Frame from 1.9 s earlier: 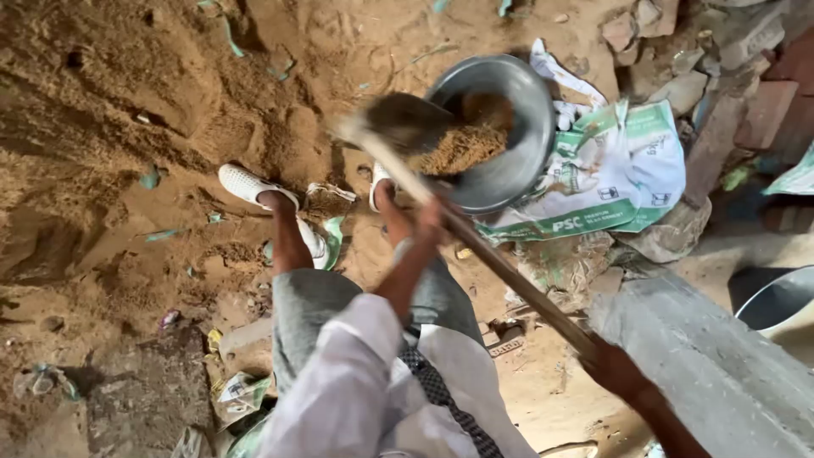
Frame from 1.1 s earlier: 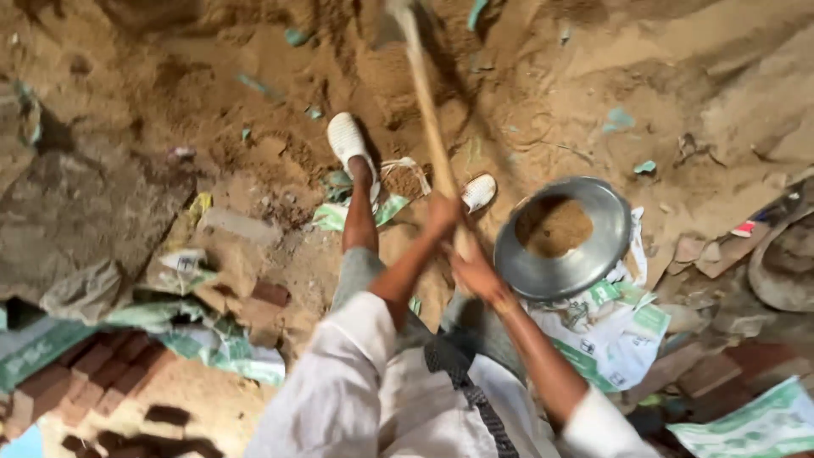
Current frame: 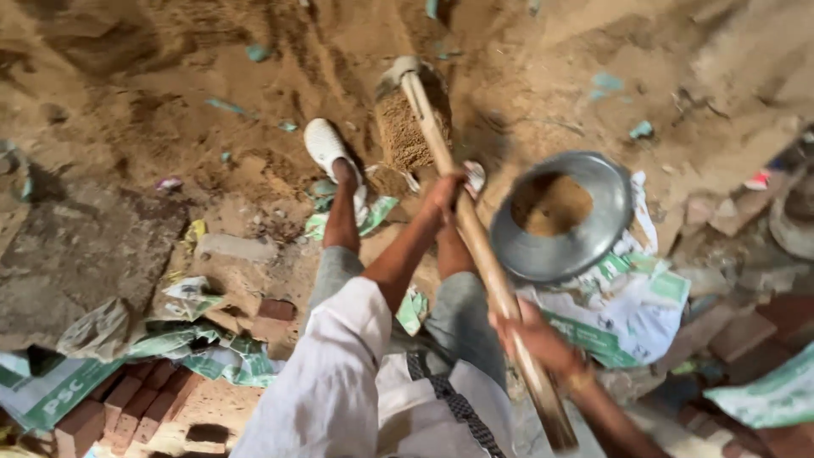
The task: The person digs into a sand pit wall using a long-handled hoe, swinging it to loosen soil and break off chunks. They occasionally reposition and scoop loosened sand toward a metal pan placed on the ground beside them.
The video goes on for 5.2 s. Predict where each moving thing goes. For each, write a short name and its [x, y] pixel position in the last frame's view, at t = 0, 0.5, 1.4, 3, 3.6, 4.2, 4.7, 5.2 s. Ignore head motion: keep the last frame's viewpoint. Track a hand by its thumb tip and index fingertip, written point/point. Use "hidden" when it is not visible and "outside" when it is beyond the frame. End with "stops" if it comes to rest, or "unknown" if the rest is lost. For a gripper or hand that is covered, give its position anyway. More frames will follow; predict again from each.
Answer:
long wooden-handled hoe: [452, 181] [539, 283] [346, 152] [520, 238] [417, 37] [446, 201] [464, 189] [530, 276]
left hand: [462, 173]/[468, 179] [553, 267]/[556, 270] [429, 201]/[431, 210] [526, 219]/[525, 227] [459, 100]/[462, 114] [469, 263]/[460, 269] [480, 203]/[486, 210] [551, 255]/[544, 269]
right hand: [496, 320]/[493, 312] [585, 452]/[599, 438] [424, 271]/[427, 234] [557, 388]/[571, 362] [454, 169]/[458, 157] [445, 309]/[448, 305] [464, 250]/[465, 255] [538, 437]/[555, 419]

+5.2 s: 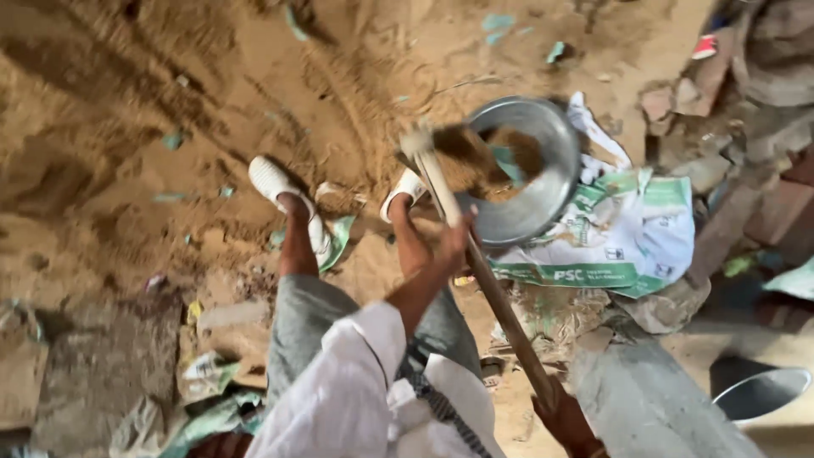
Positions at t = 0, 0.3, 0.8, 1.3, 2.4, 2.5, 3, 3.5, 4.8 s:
long wooden-handled hoe: [468, 242] [469, 218] [374, 88] [352, 208] [456, 242] [476, 265] [319, 134] [240, 119] [283, 128]
teal plastic scrap: [506, 163] [521, 148] [521, 148] [521, 148] [521, 148] [521, 148] [521, 148] [521, 148] [601, 74]
left hand: [476, 214]/[476, 231] [475, 200]/[482, 206] [402, 131]/[399, 145] [385, 268]/[390, 274] [470, 219]/[469, 235] [481, 224]/[479, 243] [342, 153]/[342, 158] [252, 145]/[251, 153] [303, 148]/[304, 145]
right hand: [530, 396]/[545, 373] [509, 369]/[522, 353] [378, 197]/[383, 184] [366, 315]/[367, 313] [523, 417]/[535, 397] [541, 425]/[552, 410] [400, 280]/[404, 253] [507, 191]/[511, 184] [586, 107]/[578, 90]

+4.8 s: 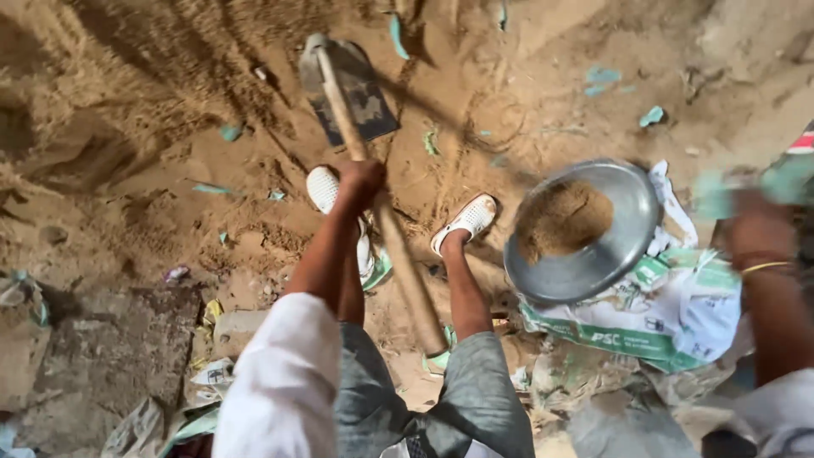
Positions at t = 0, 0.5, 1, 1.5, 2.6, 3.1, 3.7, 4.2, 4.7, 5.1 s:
long wooden-handled hoe: [360, 159] [342, 168] [139, 254] outside outside outside hidden hidden outside outside
teal plastic scrap: [744, 188] outside stops
left hand: [377, 185]/[378, 182] [382, 171]/[386, 180] [216, 230]/[222, 234] outside outside outside outside outside outside outside
right hand: [720, 220]/[715, 199] [401, 313]/[394, 303] outside/[261, 402] unknown

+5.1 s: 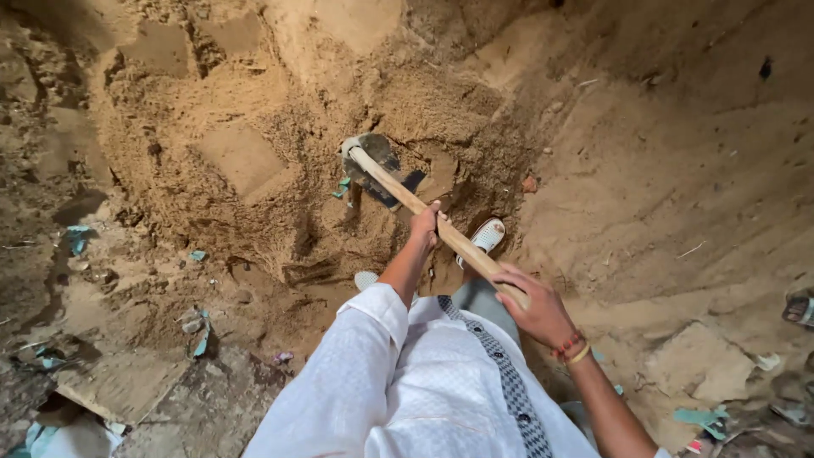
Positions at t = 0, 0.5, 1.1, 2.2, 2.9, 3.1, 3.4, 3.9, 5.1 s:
long wooden-handled hoe: [413, 204] [428, 205] [254, 135] [297, 233] [296, 236] [284, 239] [280, 249] [267, 249] [293, 154]
left hand: [439, 202]/[440, 209] [467, 214]/[467, 218] [307, 151]/[315, 164] [359, 271]/[363, 273] [359, 289]/[353, 291] [347, 302]/[345, 303] [327, 327]/[324, 325] [295, 365]/[295, 348] [331, 270]/[327, 260]
right hand: [499, 299]/[496, 278] [548, 319]/[553, 292] [351, 237]/[356, 221] [380, 329]/[386, 326] [410, 298]/[411, 296] [388, 301]/[390, 297] [333, 303]/[340, 303] [275, 273]/[288, 268] [260, 139]/[264, 142]

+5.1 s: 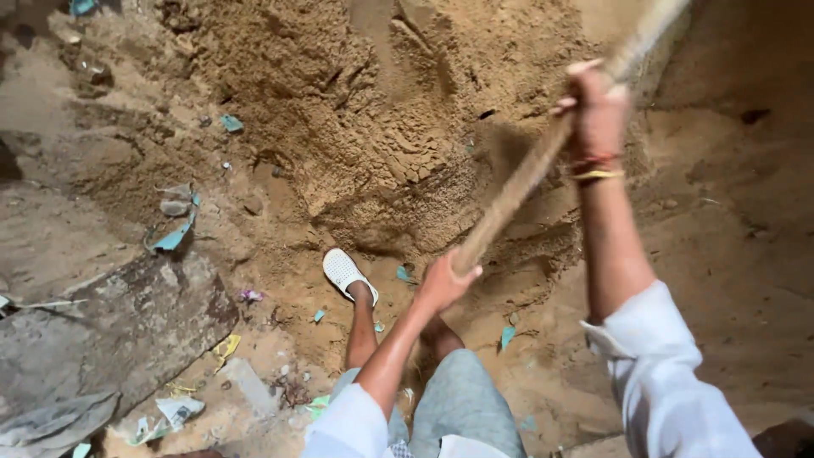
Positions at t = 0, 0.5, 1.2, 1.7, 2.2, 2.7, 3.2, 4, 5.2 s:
long wooden-handled hoe: [572, 117] [463, 199] [446, 205] [655, 188] [583, 150] [522, 196] [516, 193] [585, 95] [498, 215]
left hand: [478, 270]/[464, 249] [447, 352]/[440, 343] [364, 370]/[352, 353] [494, 333]/[488, 318] [512, 282]/[504, 276] [466, 342]/[458, 332] [448, 357]/[431, 340] [521, 227]/[509, 212] [435, 376]/[422, 356]
right hand: [569, 74]/[566, 80] [440, 229]/[444, 232] [428, 207]/[425, 209] [637, 175]/[633, 183] [536, 201]/[534, 207] [483, 238]/[494, 233] [488, 218]/[490, 221] [535, 142]/[544, 142] [473, 236]/[472, 239]

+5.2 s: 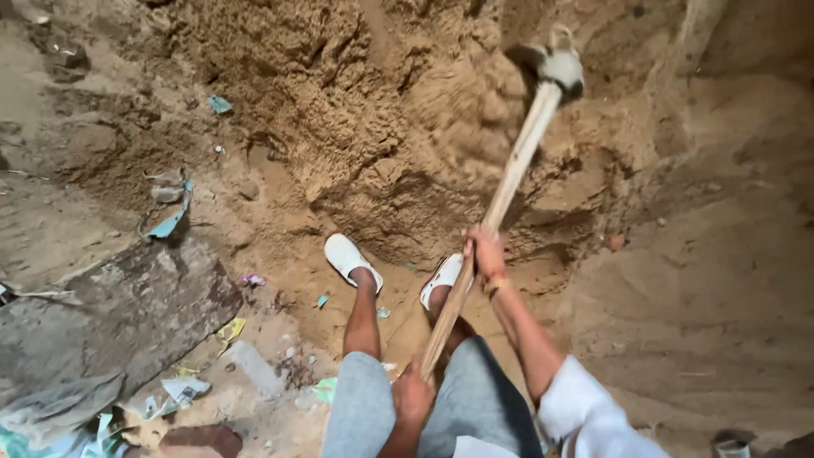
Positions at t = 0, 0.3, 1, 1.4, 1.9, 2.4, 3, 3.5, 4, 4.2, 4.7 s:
long wooden-handled hoe: [501, 204] [643, 155] [590, 176] [564, 178] [548, 179] [620, 156] [529, 259] [536, 251] [627, 307] [651, 320] [631, 282]
left hand: [430, 371]/[418, 351] [476, 331]/[467, 310] [522, 316]/[518, 296] [504, 334]/[489, 324] [468, 334]/[452, 309] [438, 361]/[430, 340] [557, 358]/[550, 362] [569, 315]/[566, 320] [639, 266]/[641, 272] [660, 274]/[665, 282] [614, 254]/[610, 260]
right hand: [471, 227]/[471, 230] [575, 193]/[577, 197] [532, 235]/[533, 245] [505, 245]/[514, 248] [514, 191]/[518, 194] [523, 219]/[533, 224] [533, 289]/[517, 312] [616, 446]/[589, 435] outside outside/[762, 456] outside/[783, 450]

